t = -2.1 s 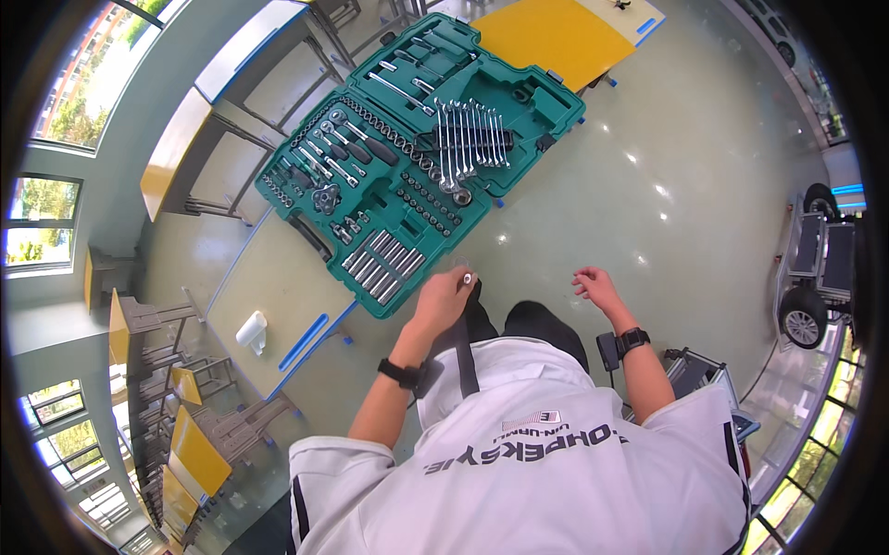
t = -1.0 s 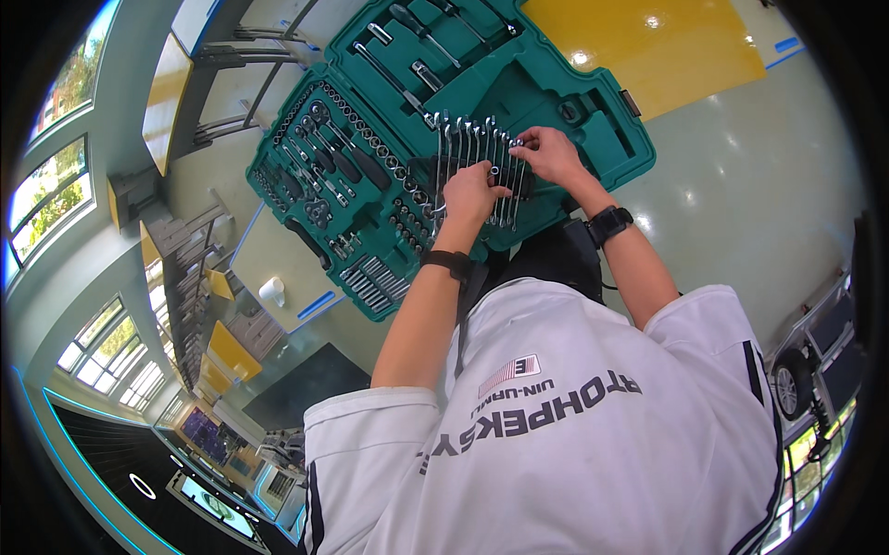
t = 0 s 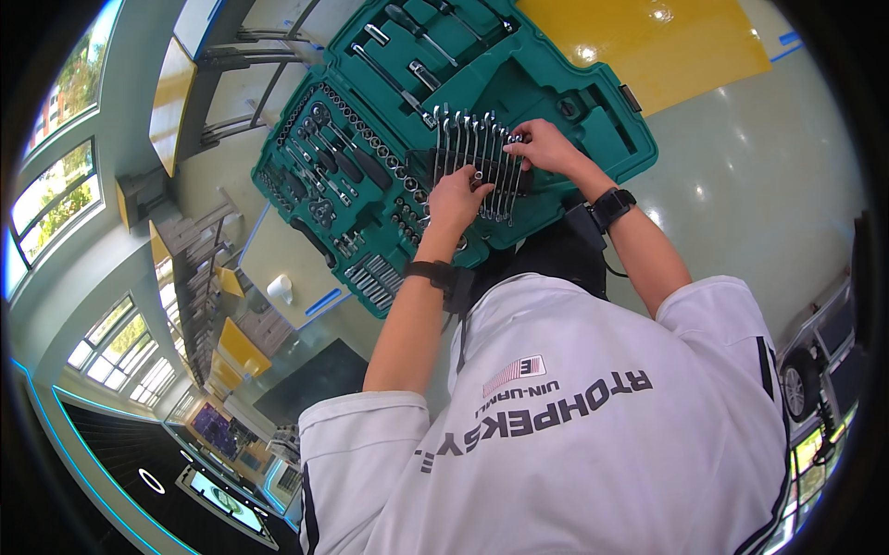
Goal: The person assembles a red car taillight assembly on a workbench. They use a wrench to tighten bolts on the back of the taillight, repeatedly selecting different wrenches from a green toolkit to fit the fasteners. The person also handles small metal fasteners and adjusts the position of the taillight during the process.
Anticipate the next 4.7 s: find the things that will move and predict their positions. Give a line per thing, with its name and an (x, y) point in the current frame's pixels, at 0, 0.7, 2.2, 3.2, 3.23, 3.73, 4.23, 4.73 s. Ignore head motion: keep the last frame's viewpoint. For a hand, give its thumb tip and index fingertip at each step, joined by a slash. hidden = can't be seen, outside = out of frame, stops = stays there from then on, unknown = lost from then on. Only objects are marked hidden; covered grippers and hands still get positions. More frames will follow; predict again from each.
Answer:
silver combination wrench: (501, 173) (479, 196) (551, 401) (467, 496) (466, 498) (490, 515) (536, 524) (575, 519)
smaller silver combination wrench: (510, 178) (485, 202) hidden hidden hidden hidden hidden hidden
wrench set in black holder: (474, 161) (457, 171) (473, 298) hidden hidden hidden hidden hidden
small metal socket: (478, 175) (457, 179) (523, 343) (482, 491) (479, 493) (503, 510) (546, 513) (573, 512)
left hand: (495, 189)/(475, 184) (474, 196)/(451, 190) (522, 357)/(525, 350) (479, 491)/(482, 489) (475, 493)/(479, 491) (498, 510)/(500, 508) (543, 515)/(543, 512) (573, 513)/(570, 512)
right hand: (508, 149)/(515, 143) (494, 179)/(505, 175) (577, 399)/(567, 394) (457, 486)/(462, 484) (453, 488)/(459, 485) (483, 508)/(487, 504) (533, 525)/(535, 521) (579, 517)/(577, 515)

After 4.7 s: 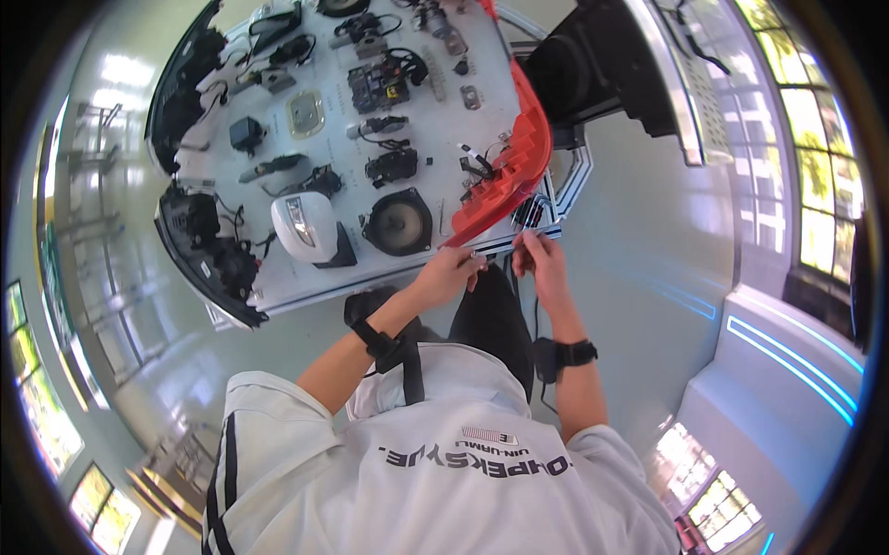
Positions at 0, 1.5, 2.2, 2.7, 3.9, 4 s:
red taillight assembly: (511, 173) (522, 157) stops
silver combination wrench: (500, 250) (524, 140) (518, 166) (509, 165) (525, 150) (515, 162)
small metal socket: (474, 255) (500, 181) (506, 182) stops
left hand: (482, 255)/(479, 269) (507, 181)/(497, 173) (509, 182)/(500, 177) (508, 183)/(499, 170) (510, 187)/(499, 175) (512, 189)/(500, 176)
right hand: (530, 229)/(517, 241) (524, 130)/(520, 141) (513, 171)/(511, 168) (501, 169)/(499, 161) (516, 146)/(516, 155) (504, 162)/(505, 165)

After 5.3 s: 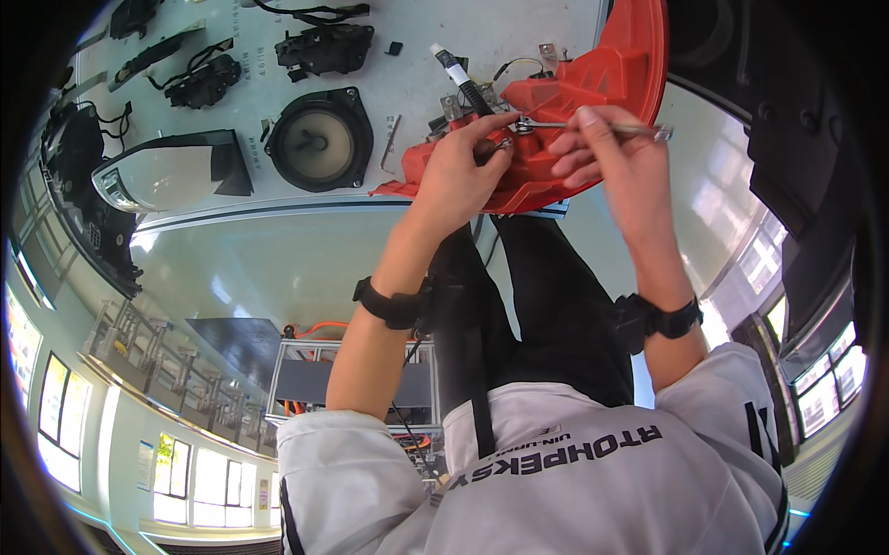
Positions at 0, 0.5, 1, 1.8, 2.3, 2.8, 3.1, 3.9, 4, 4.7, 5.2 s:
red taillight assembly: (558, 122) (587, 102) (563, 129) (584, 110) (565, 127) stops
silver combination wrench: (592, 128) (501, 115) (592, 96) (456, 142) (602, 92) (596, 101) (597, 113) (601, 80) (598, 86) (598, 128) (635, 78)
small metal socket: (506, 144) (502, 134) (499, 123) hidden hidden hidden hidden hidden hidden hidden (510, 126)
left hand: (504, 151)/(509, 125) (502, 137)/(507, 108) (503, 130)/(514, 107) (511, 146)/(518, 116) (499, 134)/(511, 101) (498, 139)/(510, 108) (500, 150)/(511, 118) (507, 132)/(519, 102) (505, 131)/(515, 105) (504, 143)/(514, 118) (510, 135)/(516, 116)
right hand: (588, 110)/(567, 121) (492, 115)/(497, 115) (612, 81)/(587, 89) (463, 140)/(479, 134) (633, 76)/(602, 87) (613, 82)/(584, 93) (608, 93)/(579, 109) (618, 63)/(591, 74) (616, 70)/(588, 78) (599, 121)/(584, 124) (621, 72)/(615, 68)

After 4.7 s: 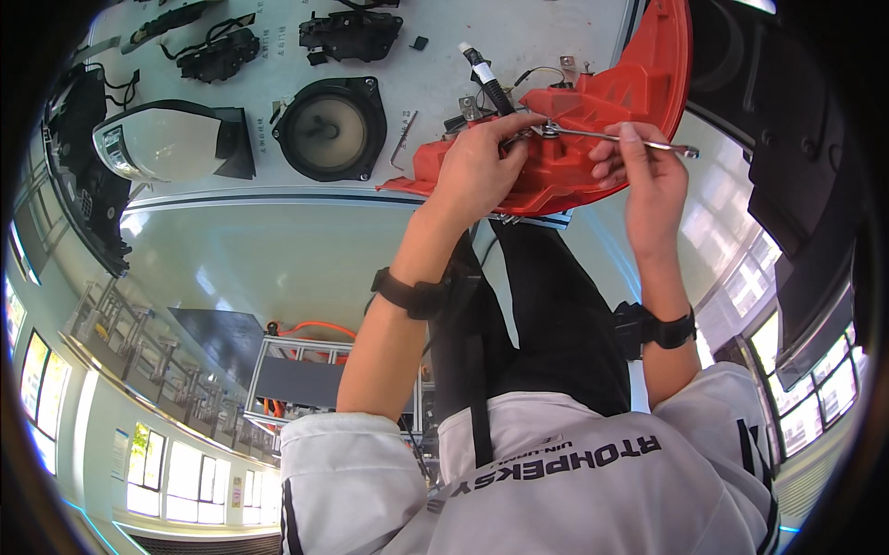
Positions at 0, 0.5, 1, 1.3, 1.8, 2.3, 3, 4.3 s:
red taillight assembly: (583, 139) (585, 138) (605, 133) (629, 137) (664, 154) (609, 140) (572, 128) (560, 114)
silver combination wrench: (620, 139) (660, 95) (659, 112) (670, 133) (673, 145) (650, 130) (619, 121) (620, 126)
small metal socket: hidden (529, 130) (526, 139) (524, 145) (502, 122) (496, 131) hidden hidden
left hand: (523, 146)/(534, 124) (530, 139)/(535, 122) (518, 131)/(531, 106) (521, 153)/(537, 139) (521, 137)/(526, 130) (506, 139)/(509, 119) (531, 156)/(538, 125) (530, 154)/(540, 127)
right hand: (622, 131)/(606, 134) (649, 88)/(642, 84) (649, 106)/(649, 102) (655, 118)/(653, 106) (655, 115)/(655, 109) (677, 128)/(640, 117) (647, 91)/(616, 115) (650, 101)/(626, 118)

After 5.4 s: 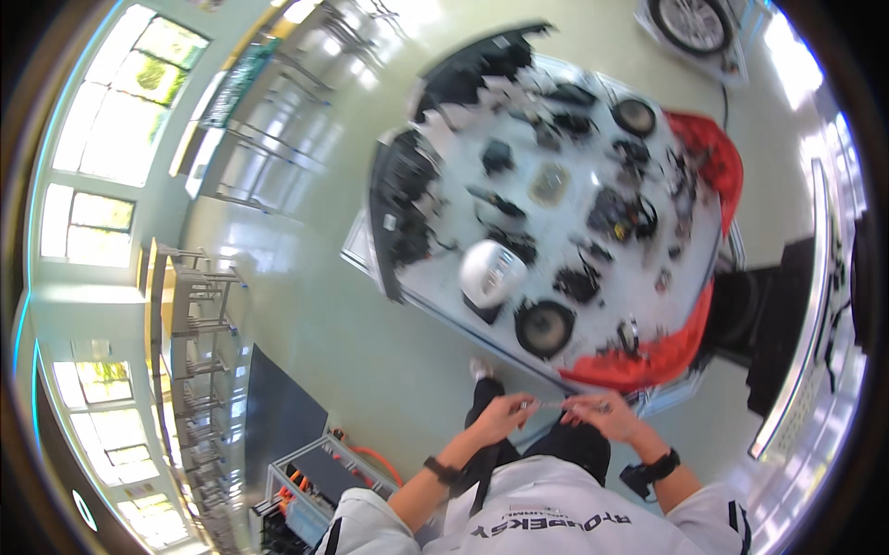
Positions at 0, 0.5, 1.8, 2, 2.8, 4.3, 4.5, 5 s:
silver combination wrench: (558, 405) (343, 337) (248, 116) (259, 95) (261, 77) (263, 81) (263, 81) hidden
left hand: (534, 408)/(535, 404) (319, 345)/(331, 346) (231, 122)/(235, 127) (243, 100)/(248, 102) (255, 84)/(256, 87) (256, 87)/(256, 94) stops
right hand: (576, 408)/(564, 406) (354, 331)/(359, 328) (257, 109)/(261, 110) (267, 87)/(270, 89) (264, 70)/(266, 70) (264, 76)/(270, 73) stops

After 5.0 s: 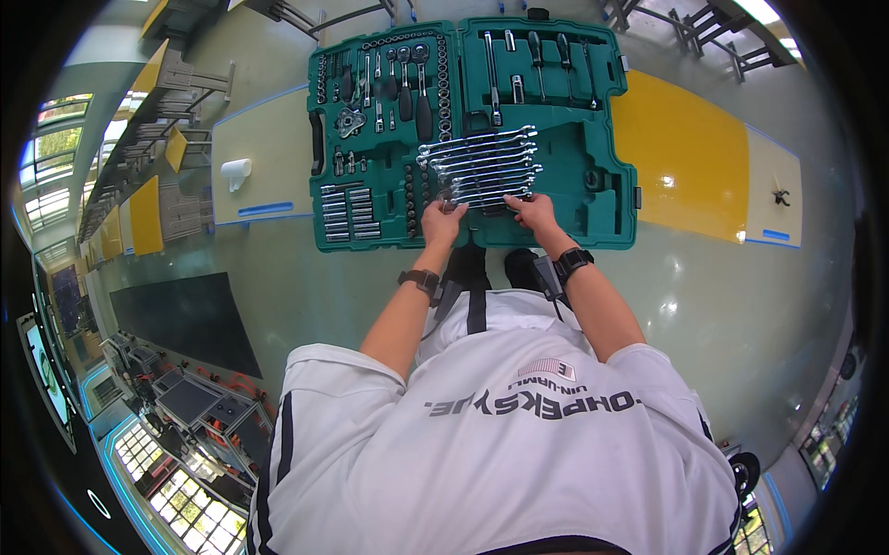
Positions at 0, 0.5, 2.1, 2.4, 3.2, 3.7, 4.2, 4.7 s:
smaller silver combination wrench: (489, 198) (486, 199) (512, 308) (413, 459) (288, 492) (296, 520) (316, 549) outside
wrench set in black holder: (482, 166) (477, 163) (480, 185) (480, 185) hidden hidden hidden hidden
small metal socket: hidden hidden hidden hidden (303, 485) (315, 520) (324, 542) outside
left hand: (465, 206)/(449, 209) (460, 204)/(444, 213) (493, 271)/(499, 262) (428, 441)/(434, 443) (301, 485)/(304, 483) (299, 517)/(301, 517) (320, 541)/(323, 541) outside/(354, 554)
right hand: (505, 196)/(512, 203) (498, 196)/(508, 202) (527, 323)/(522, 322) (417, 452)/(412, 444) (283, 482)/(289, 479) (293, 508)/(296, 507) (314, 543)/(316, 541) outside

